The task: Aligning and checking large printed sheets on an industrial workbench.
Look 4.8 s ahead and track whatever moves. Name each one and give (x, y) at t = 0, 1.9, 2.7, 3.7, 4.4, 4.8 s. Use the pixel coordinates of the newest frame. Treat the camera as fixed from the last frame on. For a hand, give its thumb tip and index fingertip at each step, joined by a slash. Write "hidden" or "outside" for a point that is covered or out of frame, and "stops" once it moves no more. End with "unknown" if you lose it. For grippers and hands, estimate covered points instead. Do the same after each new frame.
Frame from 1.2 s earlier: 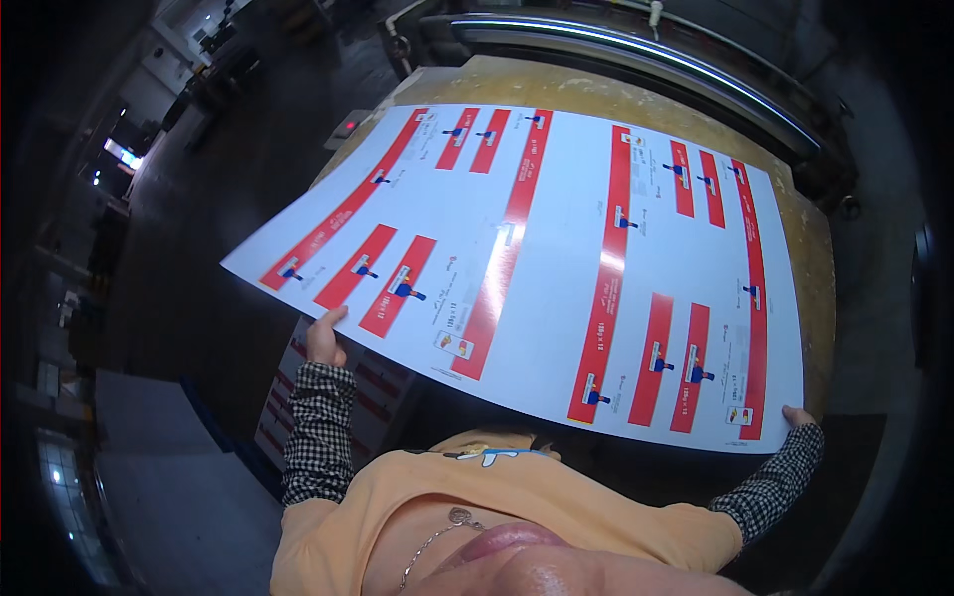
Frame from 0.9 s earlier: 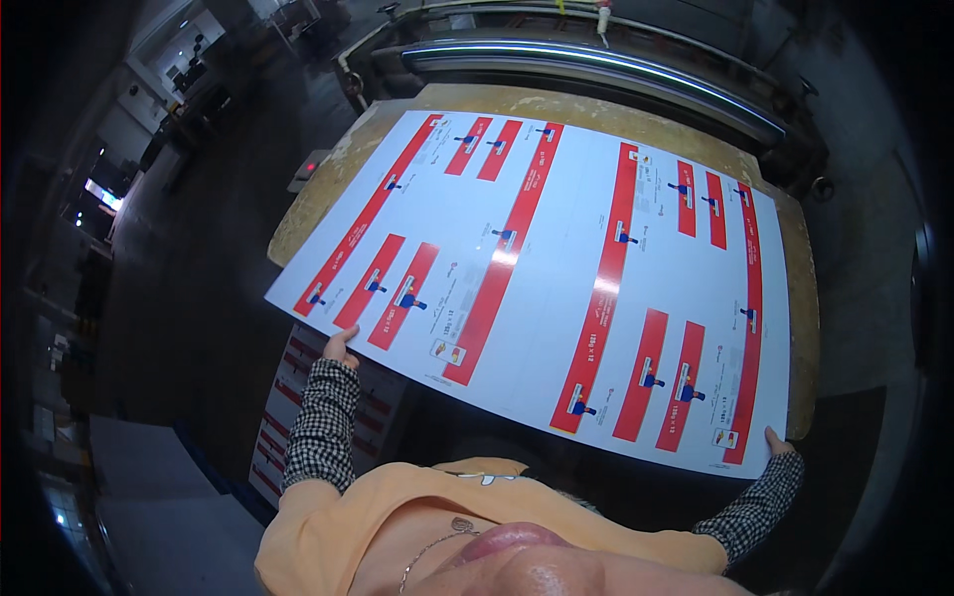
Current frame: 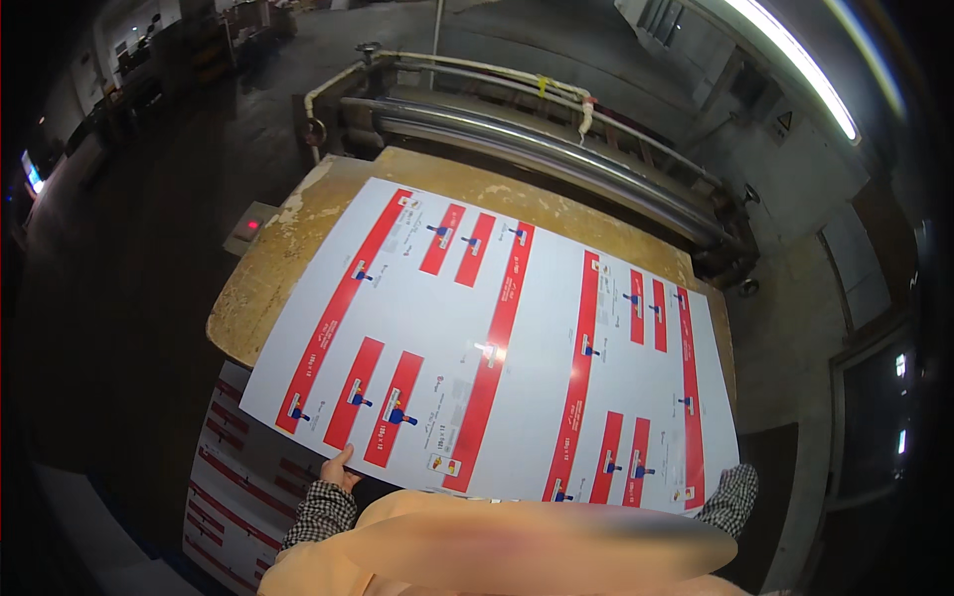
stack of red-and-white printed sheets: (531, 347) (549, 368) (530, 355) (525, 349) (515, 364) (539, 370)
left hand: (349, 447)/(350, 442) (221, 331)/(218, 346) (244, 398)/(240, 430) (441, 464)/(445, 452) (453, 453)/(455, 445) (429, 456)/(429, 451)

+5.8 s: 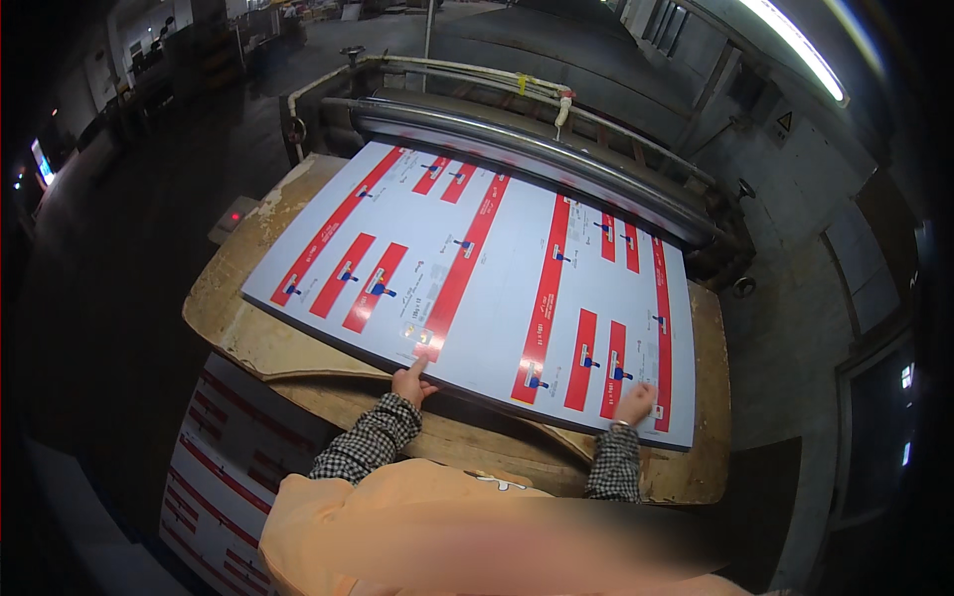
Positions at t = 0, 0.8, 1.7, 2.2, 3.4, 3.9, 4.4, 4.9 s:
stack of red-and-white printed sheets: (495, 276) (460, 373) (455, 394) (466, 378) (455, 382) (453, 382) (449, 390) (469, 352)
red-and-white printed sheet: hidden (505, 255) (507, 259) (513, 247) (533, 117) hidden hidden hidden
red-and-white printed sheet: hidden hidden hidden hidden (504, 260) (515, 203) (515, 203) hidden
red-and-white printed sheet: hidden hidden hidden hidden hidden (497, 287) (503, 265) (512, 230)
left hand: (421, 355)/(423, 361) (419, 368)/(427, 361) (418, 369)/(425, 368) (421, 367)/(426, 368) (419, 363)/(427, 365) (429, 372)/(432, 370) (411, 372)/(421, 369) (427, 377)/(437, 379)
right hand: (640, 385)/(640, 384) (480, 358)/(481, 357) (473, 390)/(475, 375) (480, 361)/(484, 350) (481, 363)/(481, 349) (479, 390)/(472, 348) (478, 378)/(473, 366) (481, 354)/(485, 330)

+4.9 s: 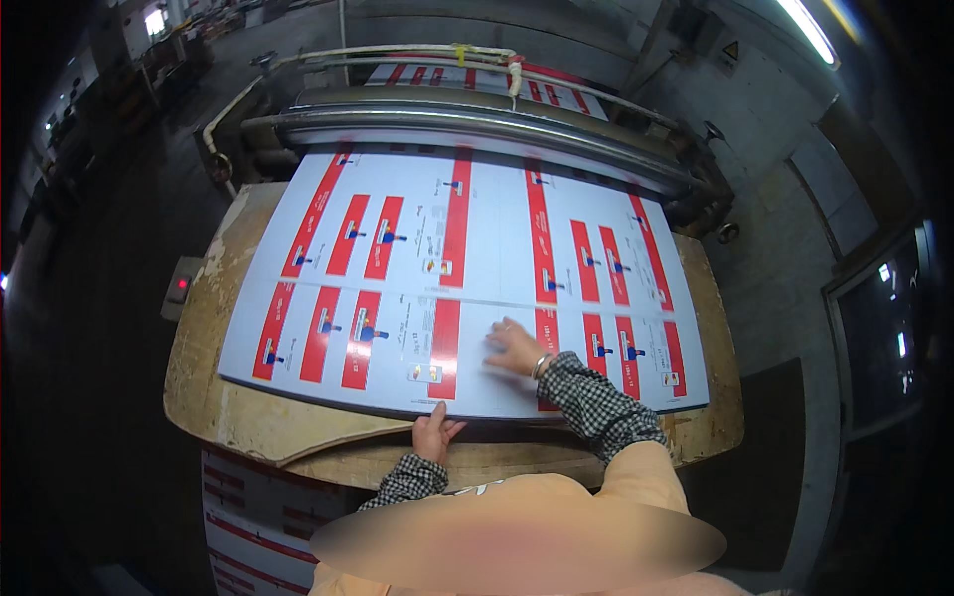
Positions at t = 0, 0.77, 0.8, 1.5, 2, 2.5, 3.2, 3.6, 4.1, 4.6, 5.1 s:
stack of red-and-white printed sheets: (477, 365) (473, 390) (469, 394) (490, 335) (471, 382) (477, 381) (470, 392) (476, 392) (471, 399) (462, 400) (485, 338)
red-and-white printed sheet: hidden (503, 288) (499, 289) (503, 218) hidden hidden hidden hidden hidden hidden hidden
red-and-white printed sheet: hidden hidden hidden hidden (499, 271) (495, 238) hidden hidden hidden hidden hidden
red-and-white printed sheet: hidden hidden hidden hidden hidden hidden (507, 284) (503, 262) (506, 199) (506, 199) hidden
red-and-white printed sheet: hidden hidden hidden hidden hidden hidden hidden hidden (498, 303) (502, 279) (502, 208)
left hand: (440, 404)/(449, 400) (421, 386)/(427, 380) (418, 387)/(425, 380) (433, 389)/(438, 384) (429, 390)/(439, 379) (434, 388)/(442, 385) (431, 392)/(439, 381) (426, 389)/(435, 384) (437, 398)/(446, 392) (427, 395)/(435, 384) (432, 391)/(438, 385)
right hand: (489, 364)/(488, 334) (504, 392)/(500, 379) (499, 396)/(494, 381) (482, 388)/(473, 352) (509, 373)/(499, 359) (495, 352)/(491, 333) (509, 379)/(495, 365) (496, 374)/(488, 362) (500, 392)/(490, 362) (501, 393)/(489, 377) (478, 406)/(466, 363)

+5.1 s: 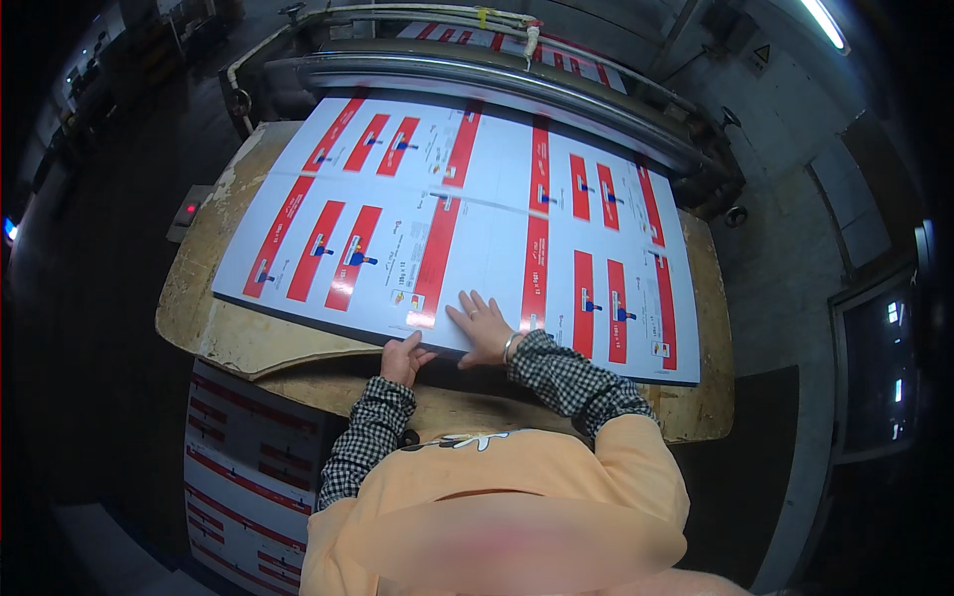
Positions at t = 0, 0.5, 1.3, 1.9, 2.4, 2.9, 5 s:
stack of red-and-white printed sheets: (477, 283) (453, 343) (456, 346) (454, 344) (453, 348) (451, 351) (457, 332)
red-and-white printed sheet: hidden (502, 210) (518, 142) (518, 142) hidden hidden hidden
red-and-white printed sheet: hidden hidden (503, 233) (499, 212) (508, 145) (508, 145) hidden
red-and-white printed sheet: hidden hidden hidden hidden (493, 237) (495, 217) hidden
right hand: (462, 354)/(455, 308) (486, 329)/(475, 315) (486, 341)/(473, 309) (483, 329)/(476, 317) (480, 353)/(464, 304) (484, 340)/(474, 326) (483, 318)/(475, 307)

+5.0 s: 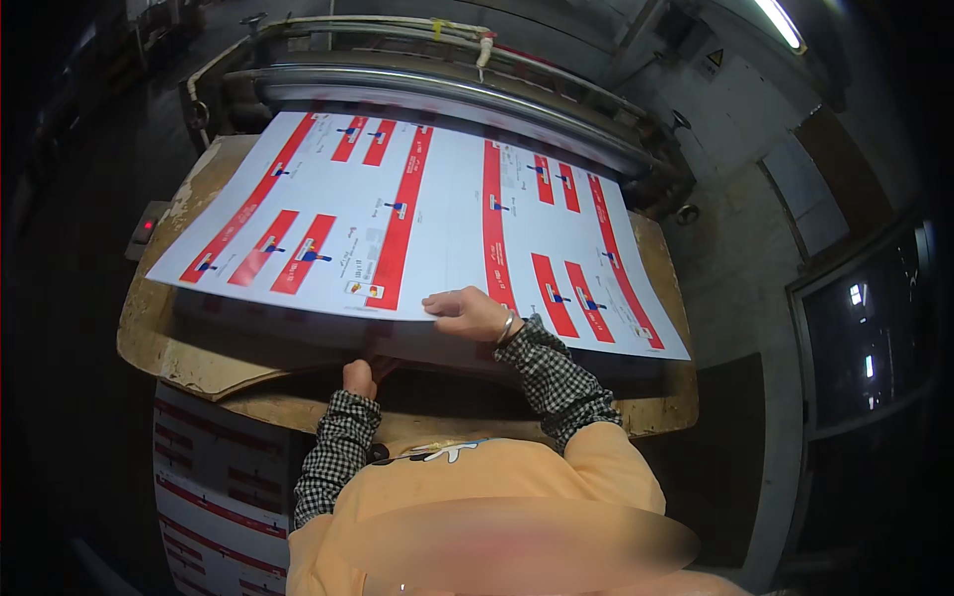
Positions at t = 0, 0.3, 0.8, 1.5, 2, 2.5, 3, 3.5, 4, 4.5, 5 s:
stack of red-and-white printed sheets: (417, 343) (412, 356) (430, 289) (424, 351) (436, 276) (408, 351) (415, 316) (402, 331) (421, 347) (410, 355) (410, 362)
red-and-white printed sheet: (444, 216) (450, 224) (452, 166) (452, 166) hidden hidden hidden hidden hidden hidden hidden
red-and-white printed sheet: hidden hidden hidden (445, 221) (453, 165) (453, 165) hidden hidden hidden hidden hidden
red-and-white printed sheet: hidden hidden hidden hidden hidden (445, 217) (454, 180) hidden hidden hidden hidden
red-and-white printed sheet: hidden hidden hidden hidden hidden hidden hidden (448, 211) (451, 211) (462, 151) (462, 151)
right hand: (444, 326)/(434, 315) (438, 345)/(430, 331) (436, 365)/(421, 313) (442, 340)/(435, 321) (440, 363)/(425, 313) (455, 338)/(442, 324) (432, 315)/(434, 283) (455, 315)/(442, 305) (445, 332)/(438, 318) (441, 351)/(426, 319) (444, 353)/(433, 337)

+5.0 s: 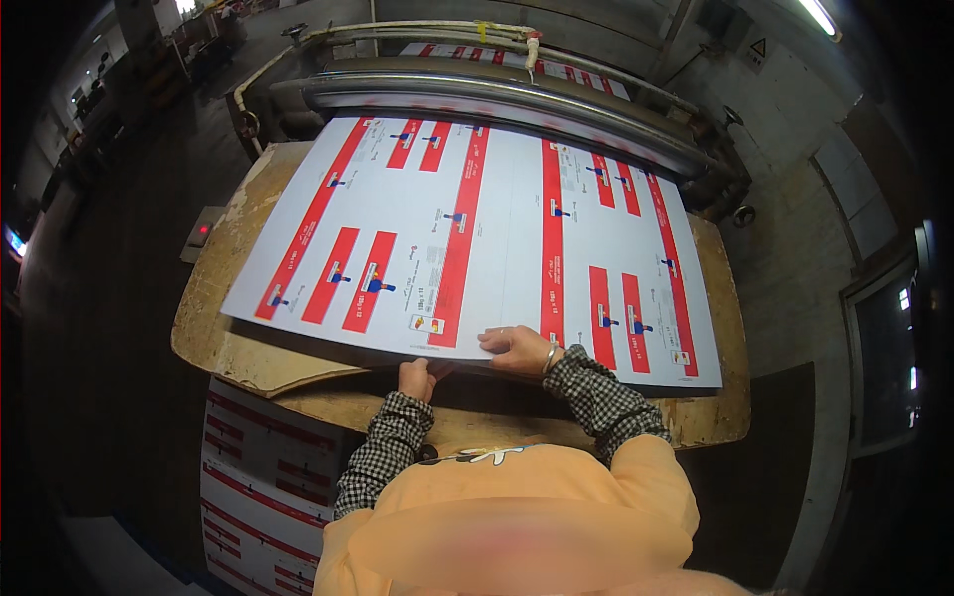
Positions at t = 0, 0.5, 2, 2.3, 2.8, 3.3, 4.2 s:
stack of red-and-white printed sheets: (462, 367) (457, 362) (471, 357) (463, 368) (476, 325) (473, 365) (469, 360)
red-and-white printed sheet: (504, 235) (507, 185) hidden hidden hidden hidden hidden
red-and-white printed sheet: hidden hidden (506, 232) (509, 232) (510, 190) hidden hidden
right hand: (495, 358)/(485, 342) (479, 357)/(471, 317) (486, 341)/(475, 324) (487, 352)/(474, 337) (475, 336)/(475, 301) (485, 341)/(485, 315) (497, 349)/(493, 343)

